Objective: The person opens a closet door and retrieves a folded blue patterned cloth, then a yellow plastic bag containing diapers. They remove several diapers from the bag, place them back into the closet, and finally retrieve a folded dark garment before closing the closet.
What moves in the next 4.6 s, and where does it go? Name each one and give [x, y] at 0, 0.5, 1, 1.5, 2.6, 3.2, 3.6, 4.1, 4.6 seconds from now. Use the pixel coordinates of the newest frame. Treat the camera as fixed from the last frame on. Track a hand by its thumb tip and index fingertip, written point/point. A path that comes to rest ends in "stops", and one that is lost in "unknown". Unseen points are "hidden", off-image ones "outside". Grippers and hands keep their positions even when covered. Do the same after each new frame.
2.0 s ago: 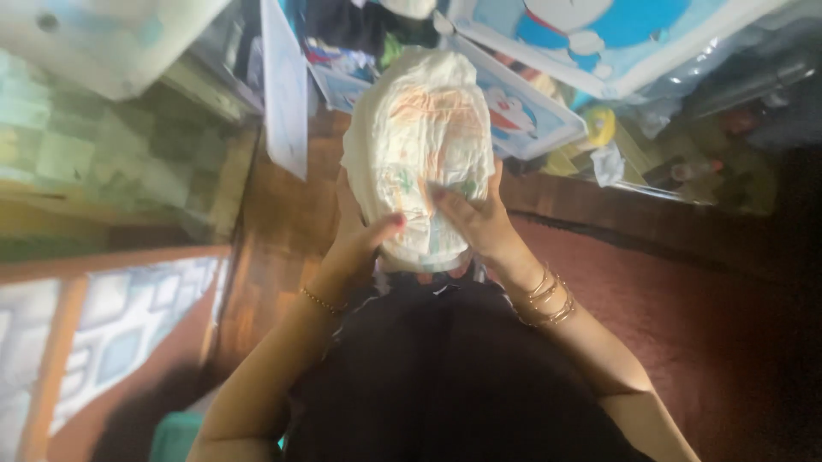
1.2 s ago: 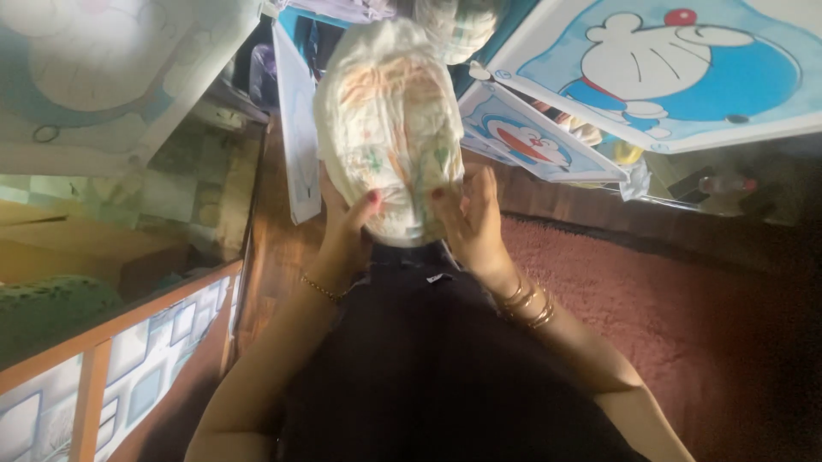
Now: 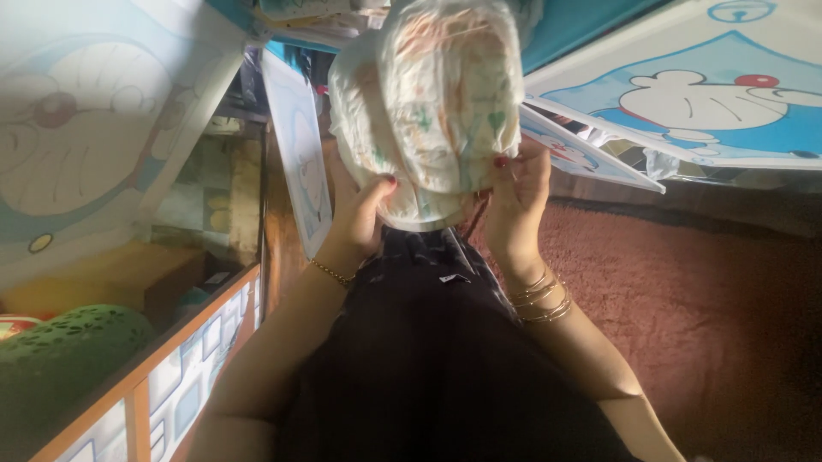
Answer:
stack of white printed diapers: [379, 141] [385, 126] [378, 127] [373, 127] [376, 141] [373, 125] [376, 123] [374, 116] [373, 113]
white printed diaper: [450, 96] [476, 54] [471, 32] [464, 17] [473, 36] stops
left hand: [395, 176]/[343, 131] [380, 173]/[343, 137] [370, 164]/[324, 131] [354, 171]/[319, 124] [356, 186]/[316, 144] [358, 179]/[310, 132] [383, 216]/[300, 126] [388, 210]/[315, 127] [378, 204]/[300, 114]
right hand: [511, 155]/[513, 153] [507, 116]/[516, 114] [499, 87]/[508, 83] [495, 76]/[503, 73] [468, 99]/[477, 99] [418, 201]/[450, 151] [455, 187]/[450, 174] [433, 185]/[457, 159] [427, 185]/[446, 159]

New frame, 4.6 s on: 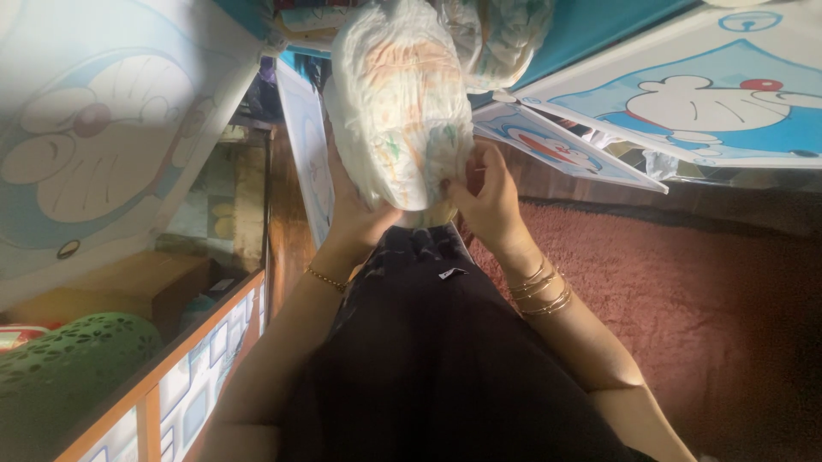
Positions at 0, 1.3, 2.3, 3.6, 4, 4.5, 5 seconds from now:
stack of white printed diapers: [396, 115] [394, 134] [386, 137] [395, 133] [367, 136] [381, 131] [383, 127]
white printed diaper: [405, 105] [500, 28] [502, 50] [502, 50] [502, 50] hidden hidden
white printed diaper: hidden hidden hidden [418, 123] [436, 115] [475, 90] [497, 58]
left hand: [404, 202]/[329, 117] [382, 196]/[336, 133] [373, 193]/[312, 138] [362, 185]/[337, 146] [377, 188]/[342, 144] [372, 177]/[337, 137] [368, 172]/[335, 135]
right hand: [445, 184]/[463, 159] [512, 88]/[532, 96] [441, 157]/[460, 138] [470, 172]/[477, 171] [488, 162]/[492, 165] [522, 130]/[521, 131] [517, 95]/[536, 92]

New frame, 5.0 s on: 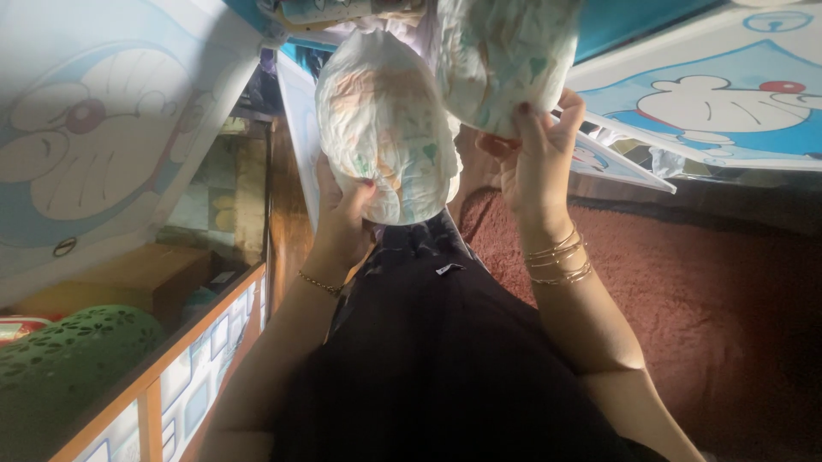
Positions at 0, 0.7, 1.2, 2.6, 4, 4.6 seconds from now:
stack of white printed diapers: [387, 128] [376, 127] [378, 130] [384, 153] [373, 133] [374, 134]
white printed diaper: [506, 58] [509, 29] [506, 33] [506, 33] hidden hidden
white printed diaper: hidden hidden hidden [394, 159] [520, 31] [511, 17]
left hand: [371, 175]/[337, 136] [361, 185]/[335, 140] [362, 186]/[334, 137] [370, 190]/[341, 153] [362, 183]/[351, 167] [363, 181]/[353, 158]
right hand: [527, 98]/[547, 95] [540, 68]/[556, 74] [548, 75]/[560, 81] [445, 187]/[451, 160] [524, 81]/[559, 79] [533, 68]/[561, 78]

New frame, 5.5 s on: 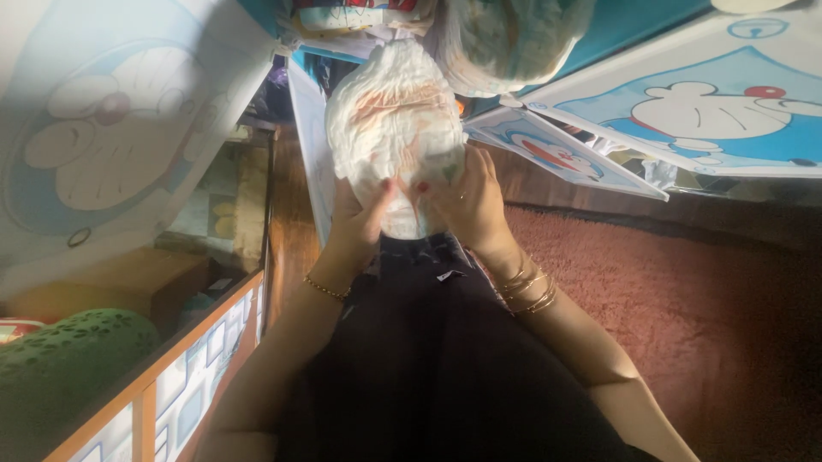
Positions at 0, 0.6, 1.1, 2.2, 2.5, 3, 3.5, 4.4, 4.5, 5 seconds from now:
stack of white printed diapers: [396, 139] [401, 145] [385, 146] [410, 132] [406, 131] [402, 130] [398, 128] [381, 112] [390, 109] [492, 53]
white printed diaper: [398, 135] [414, 142] [428, 121] [511, 66] [516, 49] [525, 26] [519, 29] [519, 29] [519, 29] hidden
left hand: [399, 179]/[377, 140] [407, 198]/[367, 144] [414, 191]/[379, 125] [405, 174]/[368, 108] [399, 165]/[378, 107] [393, 164]/[379, 111] [388, 164]/[369, 99] [376, 173]/[330, 113] [379, 171]/[329, 112] [445, 147]/[412, 69]
right hand: [420, 183]/[458, 148] [452, 185]/[456, 174] [460, 157]/[469, 137] [537, 102]/[568, 85] [533, 97]/[581, 61] [551, 70]/[548, 58] [529, 79]/[560, 43] [444, 202]/[449, 159] [441, 198]/[450, 155] [515, 127]/[542, 89]

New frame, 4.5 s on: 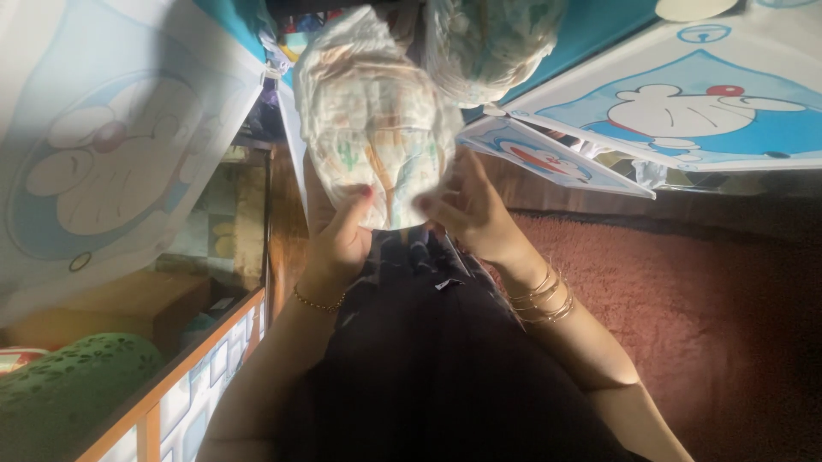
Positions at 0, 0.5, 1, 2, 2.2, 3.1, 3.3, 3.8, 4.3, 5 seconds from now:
stack of white printed diapers: [375, 123] [469, 66] [504, 48] [496, 28] stops
left hand: [363, 181]/[314, 128] [424, 155]/[389, 85] [453, 117]/[434, 48] [445, 109]/[438, 40] [425, 116]/[409, 49] [281, 72]/[251, 40] [275, 52]/[251, 31] [270, 32]/[255, 15] [264, 27]/[252, 26] [260, 0]/outside
right hand: [424, 204]/[431, 163] [489, 133]/[511, 97] [529, 91]/[568, 59] [495, 95]/[514, 57] [488, 104]/[486, 92] [349, 66]/[368, 22] [356, 55]/[380, 6] [354, 39]/[362, 6] [361, 45]/[359, 24] [354, 44]/[352, 33]

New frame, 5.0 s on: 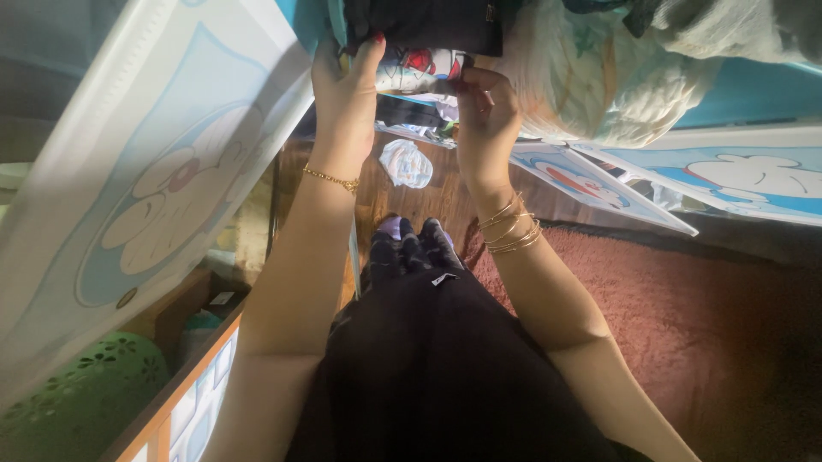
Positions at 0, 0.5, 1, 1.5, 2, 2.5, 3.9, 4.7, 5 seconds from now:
folded clothes stack with dark shirt on top: [421, 33] [424, 43] [417, 99] [451, 169] [518, 215] [562, 256] outside hidden hidden
left hand: [378, 38]/[370, 32] [375, 63]/[347, 16] [366, 159]/[359, 128] [392, 306]/[366, 277] [389, 386]/[415, 276] [505, 433]/[468, 303] unknown
right hand: [462, 87]/[464, 76] [466, 107]/[469, 102] [523, 133]/[470, 101] [482, 278]/[472, 222] [591, 385]/[563, 293] [662, 428]/[637, 334] unknown

